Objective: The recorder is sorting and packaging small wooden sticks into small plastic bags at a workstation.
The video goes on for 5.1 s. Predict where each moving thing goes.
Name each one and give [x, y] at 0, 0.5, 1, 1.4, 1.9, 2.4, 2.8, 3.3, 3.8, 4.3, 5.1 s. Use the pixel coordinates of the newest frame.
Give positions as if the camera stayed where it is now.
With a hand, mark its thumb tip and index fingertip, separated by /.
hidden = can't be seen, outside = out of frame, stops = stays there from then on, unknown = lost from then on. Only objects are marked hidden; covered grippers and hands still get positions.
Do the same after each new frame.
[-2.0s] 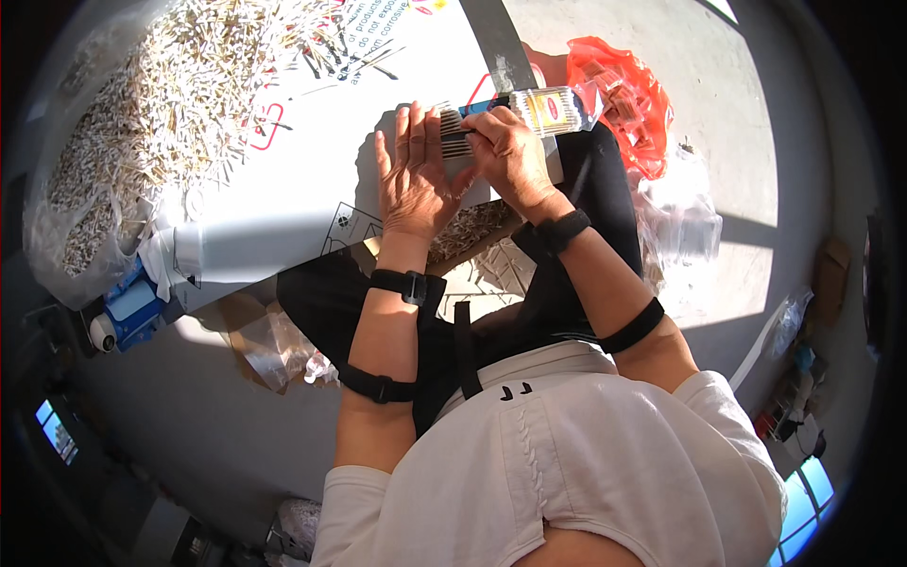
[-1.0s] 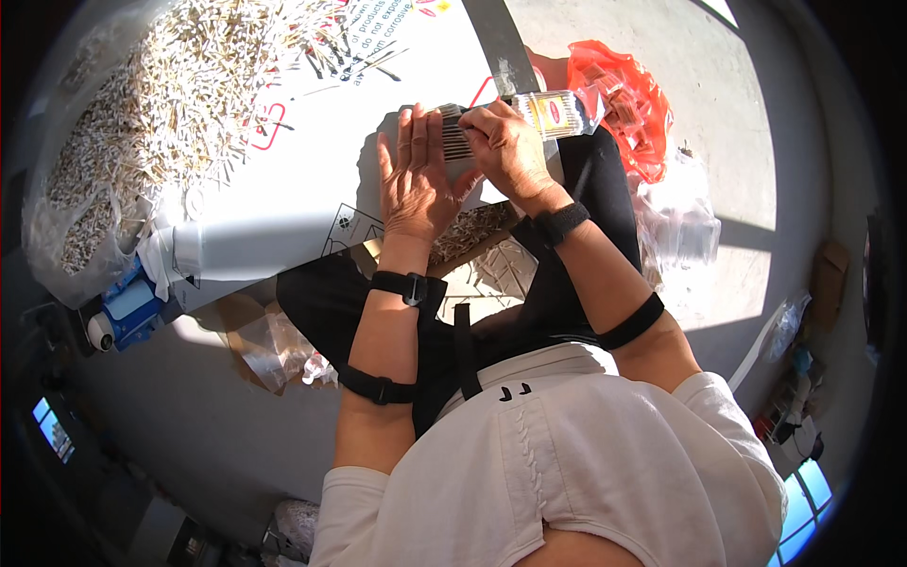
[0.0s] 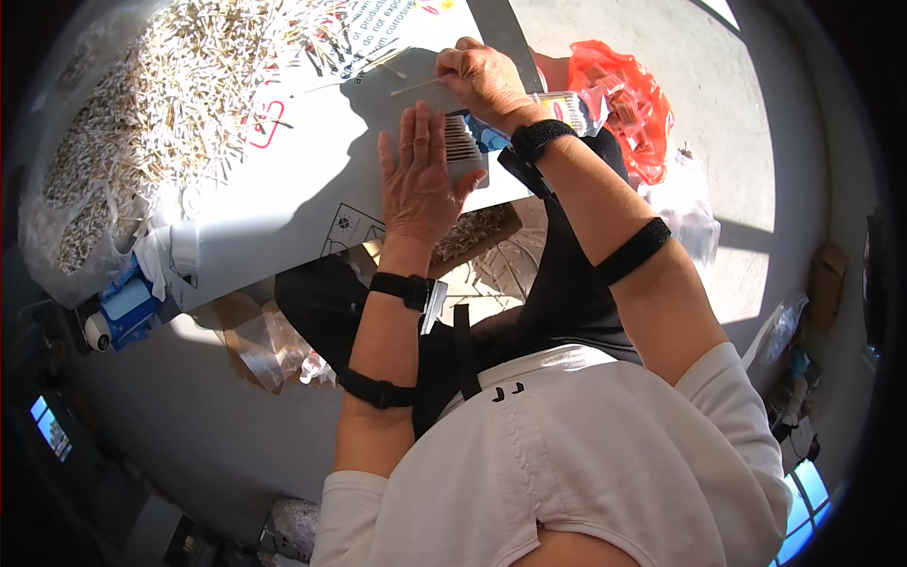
small clear plastic bag with yellow label: [564, 111] [564, 111] [564, 111] [564, 111] [564, 111] [540, 116] [535, 117] [535, 114] [539, 112] [539, 113] [558, 112]
bunch of wooden cotton swabs: [458, 139] [457, 138] [453, 134] [453, 131] [452, 135] [453, 134] [479, 131] [503, 124] stops
left hand: [479, 169]/[436, 111] [473, 161]/[432, 110] [477, 159]/[429, 109] [474, 159]/[428, 109] [473, 157]/[428, 109] [471, 160]/[428, 110] [494, 155]/[453, 103] [522, 149]/[483, 96] [514, 142]/[481, 93] [494, 147]/[482, 101] [469, 103]/[447, 72]
right hand: [445, 78]/[443, 73] [473, 159]/[454, 118] [471, 148]/[452, 115] [484, 154]/[476, 115] [476, 162]/[470, 118] [518, 119]/[525, 71] [539, 121]/[539, 82] [537, 121]/[539, 84] [535, 121]/[536, 84] [534, 122]/[535, 84] [559, 92]/[543, 79]

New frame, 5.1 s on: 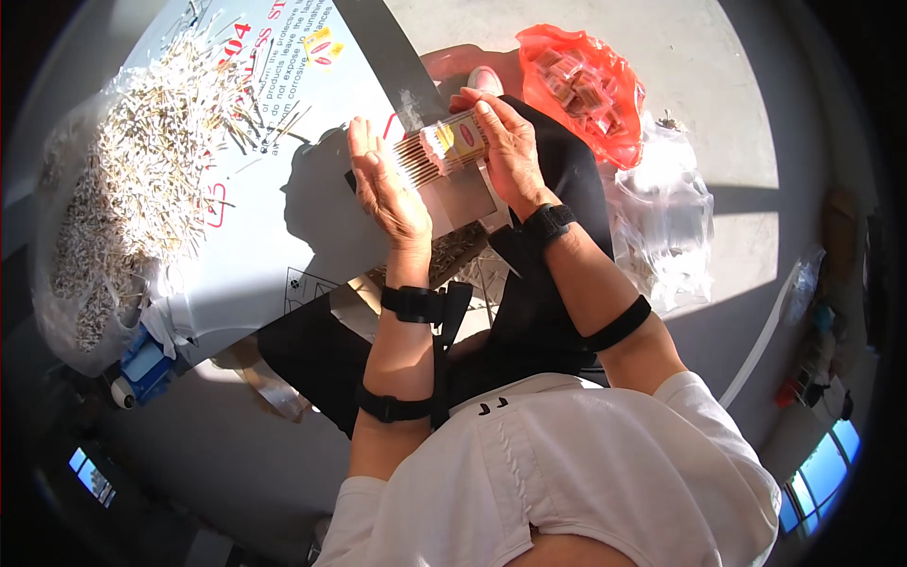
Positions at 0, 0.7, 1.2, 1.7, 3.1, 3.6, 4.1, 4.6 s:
small clear plastic bag with yellow label: [455, 139] [458, 134] [454, 136] [454, 136] [480, 128] stops
bunch of wooden cotton swabs: [417, 156] [445, 142] [442, 140] [445, 140] [470, 132] stops
left hand: [369, 152]/[355, 118] [393, 164]/[375, 133] [396, 160]/[375, 137] [394, 165]/[373, 131] [402, 149]/[392, 138] [397, 138]/[410, 129] [391, 133]/[411, 129] [419, 138]/[413, 136]
right hand: [478, 104]/[462, 92] [476, 126]/[486, 97] [464, 131]/[467, 110] [469, 120]/[473, 98] [484, 110]/[474, 95] [472, 118]/[467, 98] [491, 106]/[481, 93] [480, 115]/[478, 96]

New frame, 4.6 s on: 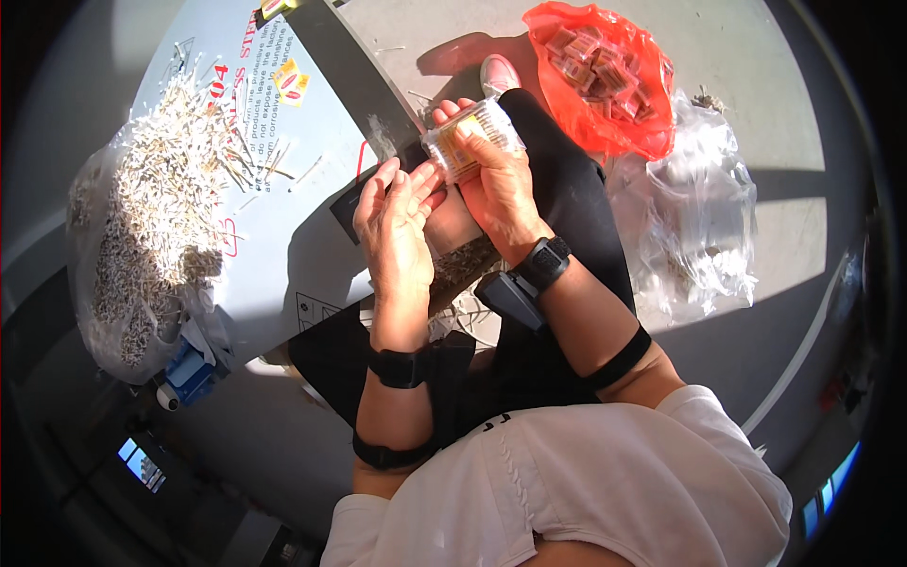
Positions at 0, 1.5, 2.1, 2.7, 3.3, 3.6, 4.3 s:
small clear plastic bag with yellow label: [469, 142] [463, 183] [398, 231] [381, 242] stops
bunch of wooden cotton swabs: [461, 146] [459, 190] hidden hidden hidden hidden hidden
left hand: [394, 166]/[398, 157] [420, 224]/[425, 209] [373, 251]/[371, 249] [364, 253]/[364, 253] [392, 266]/[380, 238] [402, 276]/[379, 252] [383, 265]/[367, 249]
right hand: [461, 129]/[462, 104] [467, 143]/[453, 146] [430, 226]/[430, 207] [408, 239]/[402, 235] [411, 228]/[397, 229] [410, 234]/[396, 234] [410, 238]/[399, 233]

